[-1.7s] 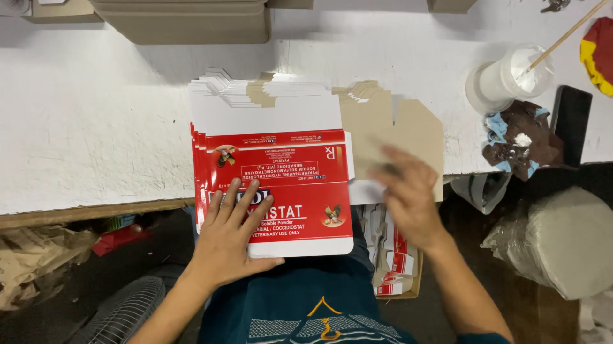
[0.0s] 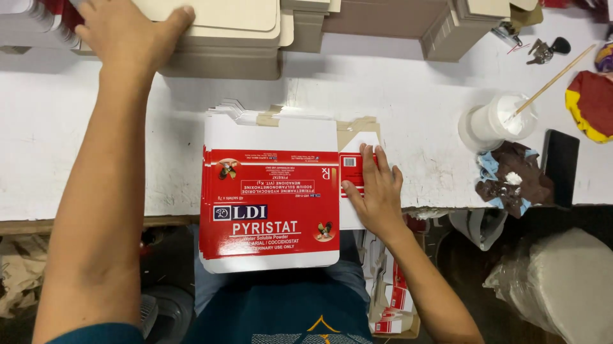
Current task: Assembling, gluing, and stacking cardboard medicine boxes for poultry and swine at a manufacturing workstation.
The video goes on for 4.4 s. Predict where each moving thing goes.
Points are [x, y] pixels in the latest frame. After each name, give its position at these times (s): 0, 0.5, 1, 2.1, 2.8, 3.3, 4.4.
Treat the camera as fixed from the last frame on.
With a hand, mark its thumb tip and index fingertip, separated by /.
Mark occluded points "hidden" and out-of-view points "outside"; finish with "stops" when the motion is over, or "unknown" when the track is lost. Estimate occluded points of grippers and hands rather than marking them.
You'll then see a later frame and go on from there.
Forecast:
red and white Pyristat carton blank: [213, 13] [208, 5] outside [278, 202] [281, 201] [279, 189] [281, 196]
left hand: [180, 12]/outside [195, 15]/outside outside [242, 217]/[228, 181] [251, 225]/[239, 187] [275, 278]/[266, 213] [278, 279]/[264, 217]
right hand: [345, 184]/[367, 148] [343, 184]/[367, 148] [346, 186]/[370, 149] [352, 213]/[368, 150] [436, 167]/[479, 125] [472, 129]/[502, 115] [356, 180]/[348, 164]

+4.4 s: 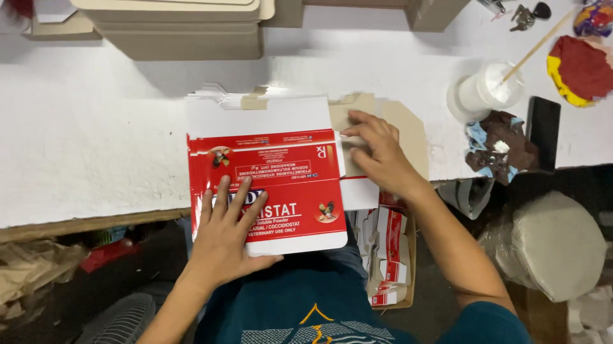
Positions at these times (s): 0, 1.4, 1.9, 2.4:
left hand: [280, 256]/[262, 195] [239, 197]/[219, 162] [240, 196]/[220, 159] [199, 112]/[174, 87]
right hand: [354, 153]/[345, 137] [393, 167]/[396, 116] [346, 158]/[357, 123] [338, 162]/[358, 124]

